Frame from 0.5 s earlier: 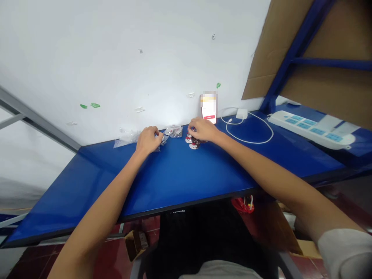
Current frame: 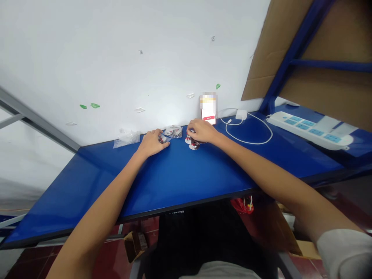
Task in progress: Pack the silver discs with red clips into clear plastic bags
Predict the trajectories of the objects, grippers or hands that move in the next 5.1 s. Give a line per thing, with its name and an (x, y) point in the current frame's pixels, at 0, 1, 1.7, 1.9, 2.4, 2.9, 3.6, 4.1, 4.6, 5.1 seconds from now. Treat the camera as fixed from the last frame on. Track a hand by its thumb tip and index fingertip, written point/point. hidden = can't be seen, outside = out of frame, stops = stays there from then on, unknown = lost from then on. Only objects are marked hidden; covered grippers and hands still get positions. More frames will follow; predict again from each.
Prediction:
small clear bag with a disc: (163, 140) (155, 151) stops
crinkled clear plastic bag: (173, 132) (171, 132) (173, 131) (173, 129) (170, 129) (168, 127) (163, 125) (166, 129) stops
silver discs with red clips: (173, 132) (171, 134) (171, 134) (172, 130) (167, 130) (163, 129) (160, 125) (167, 131) stops
left hand: (169, 143)/(164, 134) (169, 128)/(168, 125) (175, 132)/(174, 132) (174, 133)/(173, 131) (163, 125)/(164, 128) (161, 122)/(163, 126) (154, 118)/(158, 121) (160, 121)/(163, 123) (158, 118)/(162, 120) (157, 118)/(162, 121)
right hand: (189, 131)/(189, 134) (172, 144)/(169, 132) (175, 133)/(181, 129) (177, 131)/(181, 123) (176, 130)/(176, 131) (174, 130)/(171, 131) (172, 137)/(166, 131) (169, 135)/(169, 135) stops

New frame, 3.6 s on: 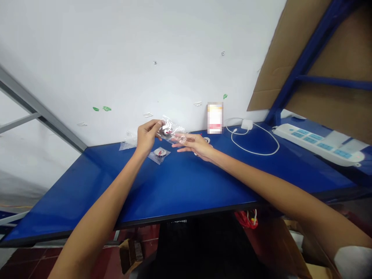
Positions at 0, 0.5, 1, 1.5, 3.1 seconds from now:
crinkled clear plastic bag: (171, 131) (174, 134) (175, 133) (175, 132) (132, 138)
silver discs with red clips: (168, 130) (174, 137) (176, 134) (176, 134) (187, 135)
left hand: (164, 123)/(166, 126) (169, 126)/(172, 129) (168, 123)/(171, 126) (167, 123)/(171, 126) (124, 134)/(123, 135)
right hand: (179, 143)/(174, 136) (177, 141)/(176, 141) (178, 139)/(177, 138) (177, 139)/(177, 139) (181, 134)/(186, 132)

